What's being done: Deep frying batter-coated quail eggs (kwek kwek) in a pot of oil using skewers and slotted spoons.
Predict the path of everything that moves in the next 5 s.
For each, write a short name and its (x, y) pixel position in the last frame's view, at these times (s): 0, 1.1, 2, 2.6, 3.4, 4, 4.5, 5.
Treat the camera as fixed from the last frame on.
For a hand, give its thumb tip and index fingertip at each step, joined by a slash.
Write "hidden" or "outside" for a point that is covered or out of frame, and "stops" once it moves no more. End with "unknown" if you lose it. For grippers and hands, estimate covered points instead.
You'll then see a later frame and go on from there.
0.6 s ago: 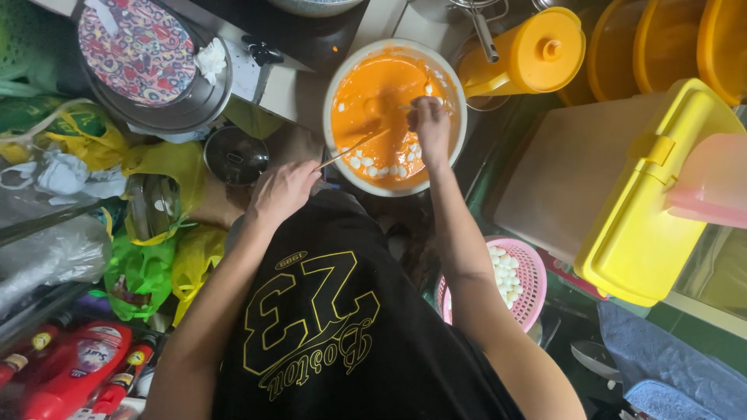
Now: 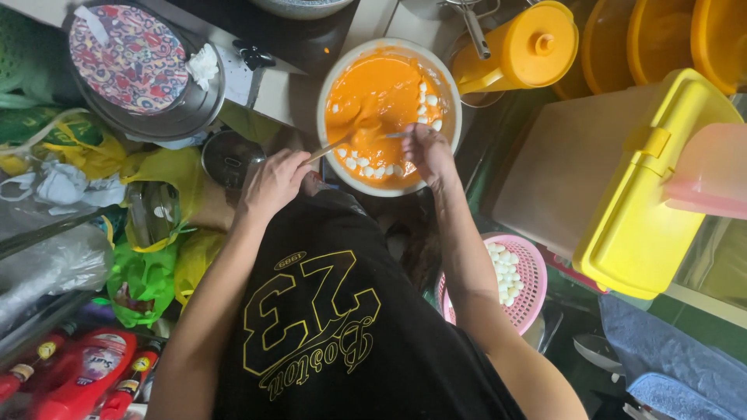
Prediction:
batter-coated metal spoon: (397, 135) outside outside (441, 100) (404, 90) (405, 100) (415, 87) (393, 115)
left hand: (310, 167)/(311, 161) (311, 168)/(314, 153) (307, 161)/(306, 164) (316, 167)/(314, 170) (308, 176)/(307, 182) stops
right hand: (422, 124)/(409, 126) outside outside (453, 103)/(445, 100) (426, 89)/(417, 87) (421, 90)/(411, 92) (433, 93)/(422, 94) (401, 109)/(393, 110)

